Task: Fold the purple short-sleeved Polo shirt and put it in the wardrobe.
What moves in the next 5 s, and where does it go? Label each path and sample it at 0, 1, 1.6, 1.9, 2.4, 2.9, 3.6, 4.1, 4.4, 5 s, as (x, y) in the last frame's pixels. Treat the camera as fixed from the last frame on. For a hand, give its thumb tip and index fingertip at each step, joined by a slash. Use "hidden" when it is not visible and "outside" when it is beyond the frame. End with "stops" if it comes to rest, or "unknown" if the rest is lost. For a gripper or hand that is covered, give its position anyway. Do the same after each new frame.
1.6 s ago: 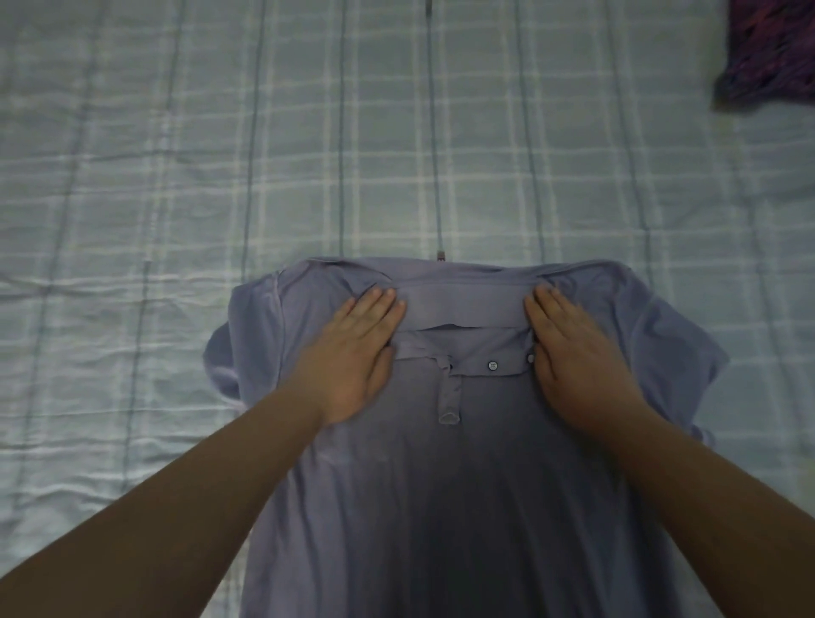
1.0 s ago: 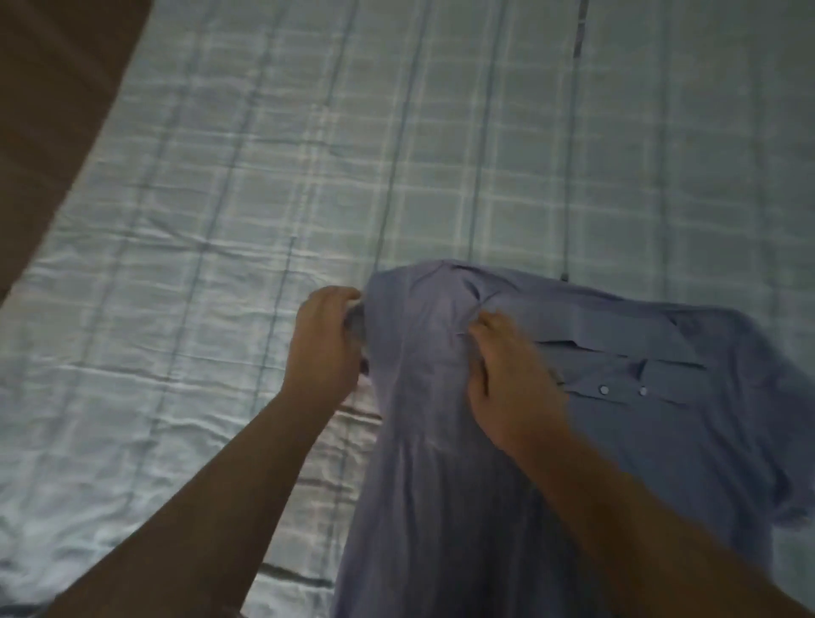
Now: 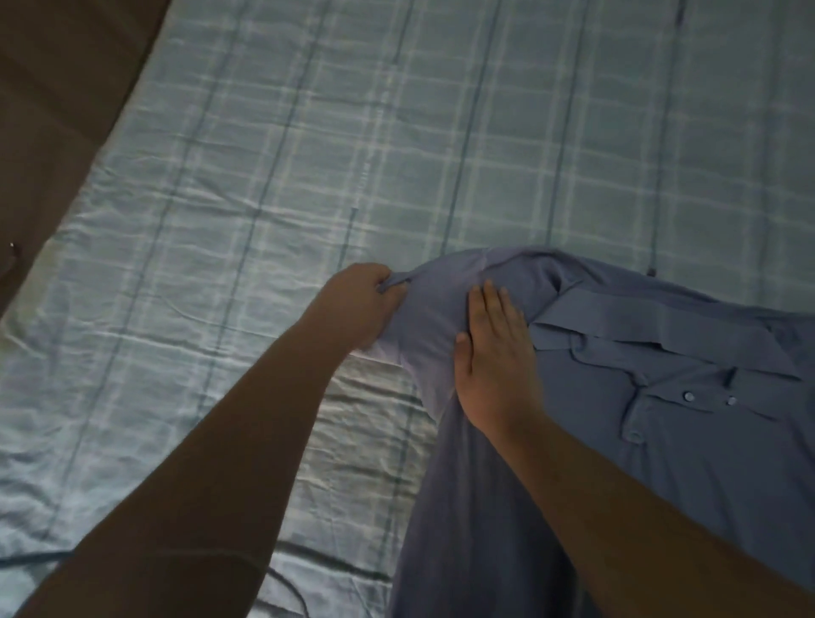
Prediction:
purple short-sleeved polo shirt: (624, 491) (613, 484) (618, 516) (631, 519) (609, 519) (609, 520) (633, 539) (619, 519) (646, 529) (737, 569)
left hand: (402, 280)/(383, 299) (351, 290)/(345, 297) (555, 373)/(539, 345) (500, 411)/(502, 380) (464, 420)/(467, 409) (476, 469)/(488, 456) (515, 462)/(495, 405) outside outside outside
right hand: (466, 333)/(480, 293) (451, 337)/(470, 295) (577, 357)/(575, 321) (570, 353)/(557, 332) (563, 312)/(568, 324) (565, 327)/(572, 333) (581, 379)/(563, 336) outside outside outside

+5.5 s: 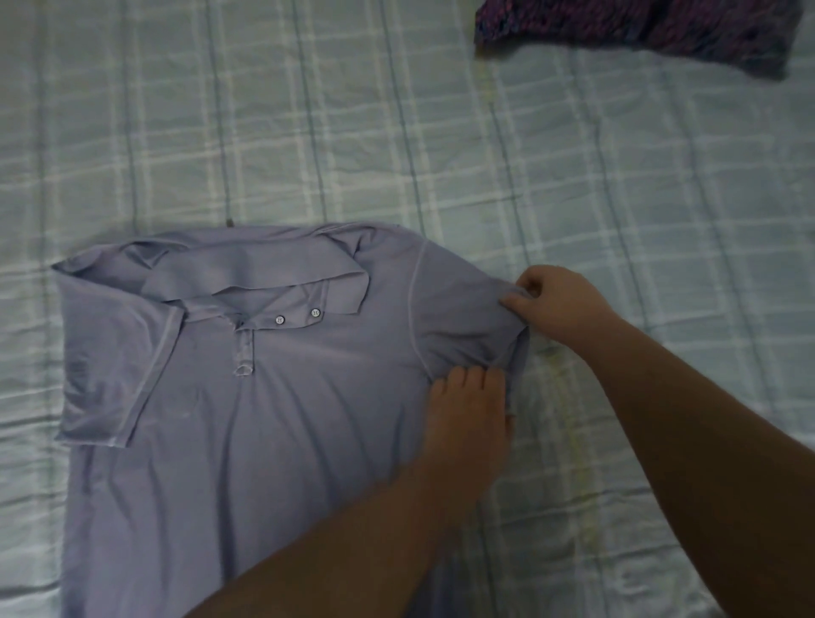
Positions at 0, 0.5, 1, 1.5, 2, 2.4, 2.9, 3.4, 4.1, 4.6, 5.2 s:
purple short-sleeved polo shirt: (255, 446) (254, 442) (250, 443) (246, 444) (239, 454) (238, 454) (256, 453) (255, 512) (238, 544) outside outside
left hand: (506, 425)/(493, 390) (497, 413)/(496, 394) (498, 411)/(499, 400) (475, 398)/(469, 400) (383, 432)/(364, 432) (359, 409)/(356, 388) (380, 390)/(362, 339) outside/(231, 554) outside outside outside
right hand: (502, 293)/(522, 302) (521, 275)/(539, 287) (557, 279)/(556, 282) (539, 272)/(533, 280) (359, 294)/(348, 294) (415, 298)/(406, 278) (388, 323)/(403, 277) (425, 600)/(443, 551) outside outside outside

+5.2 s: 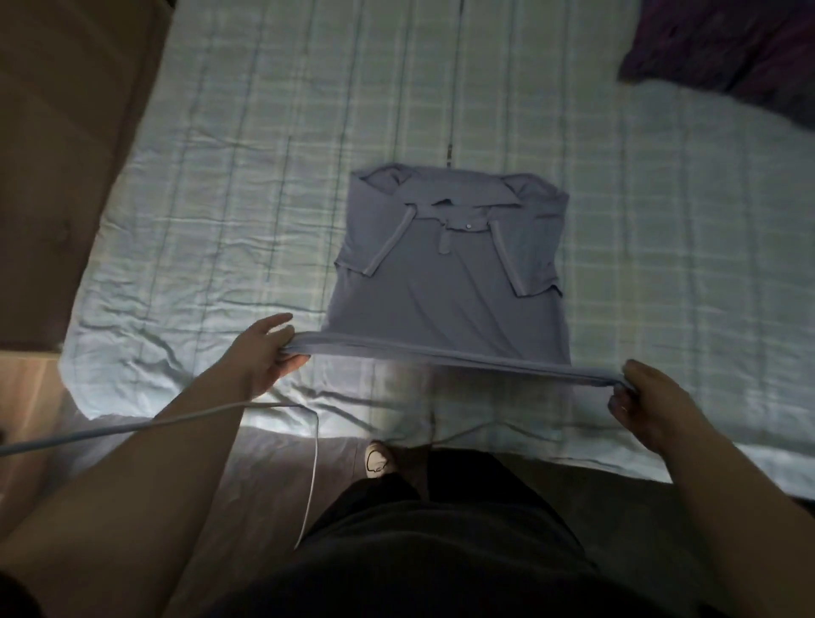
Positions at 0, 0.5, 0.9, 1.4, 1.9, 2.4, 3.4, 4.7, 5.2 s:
purple short-sleeved polo shirt: (452, 287) (458, 242) (451, 235) (451, 222) (452, 234) (451, 222) (452, 221) (433, 201) (382, 216)
left hand: (293, 330)/(294, 320) (326, 187)/(329, 185) (342, 162)/(344, 159) (357, 158)/(352, 142) (426, 193)/(425, 172) (379, 251)/(377, 226) (520, 212)/(514, 214) (466, 145)/(464, 147) (353, 164)/(344, 155)
right hand: (623, 372)/(623, 371) (601, 198)/(598, 190) (576, 175)/(574, 170) (561, 168)/(576, 157) (498, 199)/(509, 178) (498, 255)/(509, 232) (550, 279)/(557, 281) (425, 235)/(444, 204) (321, 261)/(338, 235)

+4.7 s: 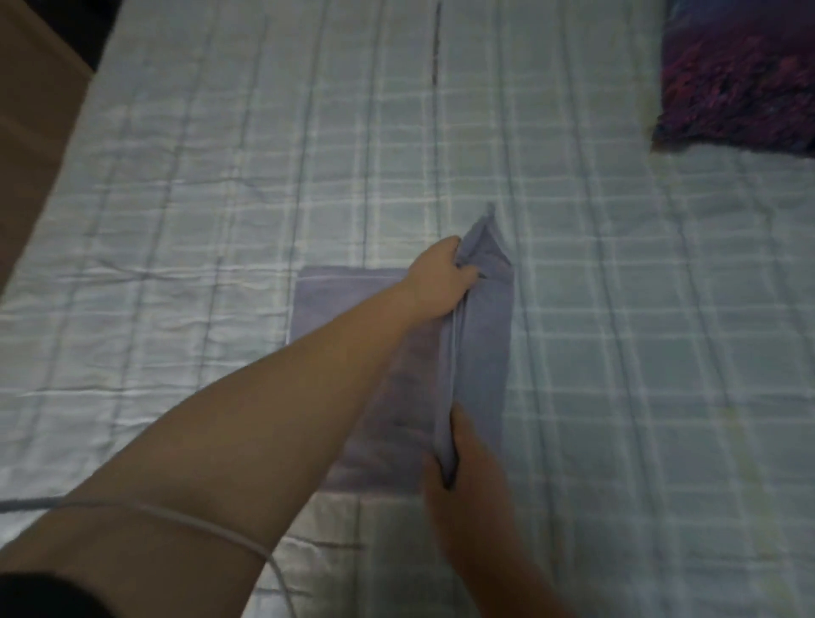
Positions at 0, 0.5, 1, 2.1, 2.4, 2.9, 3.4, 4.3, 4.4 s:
purple short-sleeved polo shirt: (427, 370) (351, 374) (347, 374) (365, 380) (367, 402) (372, 443) (358, 396) (382, 371) (383, 371)
left hand: (469, 269)/(465, 269) (303, 297)/(293, 277) (286, 414)/(271, 403) (299, 469)/(290, 474) (293, 494)/(299, 481) (288, 558)/(291, 536) (283, 440)/(289, 420) (362, 377)/(356, 335) (359, 374)/(349, 333)
right hand: (419, 448)/(446, 386) (257, 459)/(286, 406) (355, 496)/(366, 444) (443, 467)/(451, 469) (459, 489)/(462, 498) (474, 581)/(460, 532) (463, 415)/(455, 412) (406, 368)/(422, 331) (406, 365)/(421, 327)

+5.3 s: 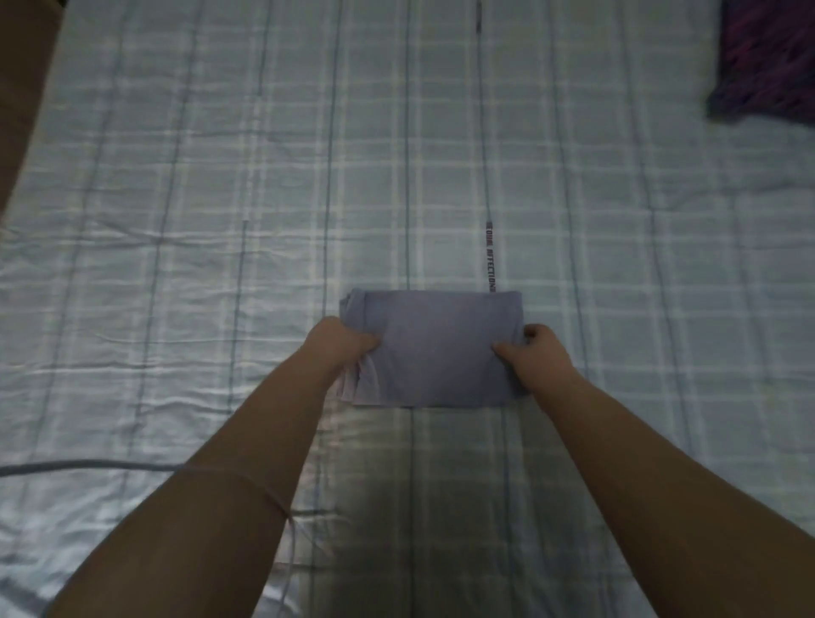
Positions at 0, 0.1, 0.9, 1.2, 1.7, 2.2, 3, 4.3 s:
left hand: (383, 337)/(357, 344) (393, 342)/(372, 352) unknown

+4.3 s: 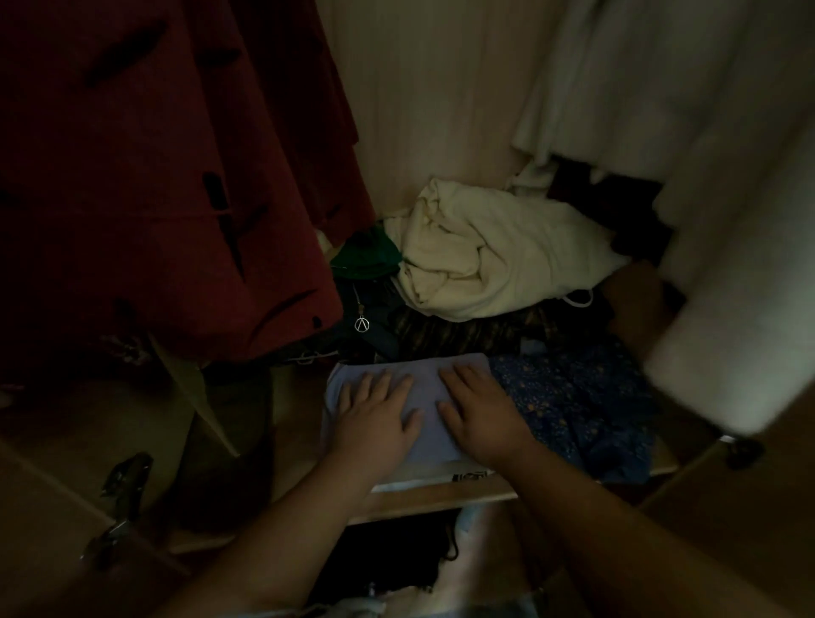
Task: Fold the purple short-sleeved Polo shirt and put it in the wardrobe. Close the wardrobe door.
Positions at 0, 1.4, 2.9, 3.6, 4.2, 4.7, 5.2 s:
purple short-sleeved polo shirt: (420, 410) (400, 416) (400, 416) (400, 416) (400, 416) hidden hidden
wooden wardrobe door: (751, 522) outside (807, 378) hidden hidden hidden hidden
wooden wardrobe door: (45, 548) (45, 548) (45, 548) outside outside (234, 429) (223, 306)
left hand: (418, 407)/(405, 371) outside (439, 562)/(422, 507) unknown
right hand: (441, 400)/(448, 376) outside (540, 560)/(525, 461) outside unknown

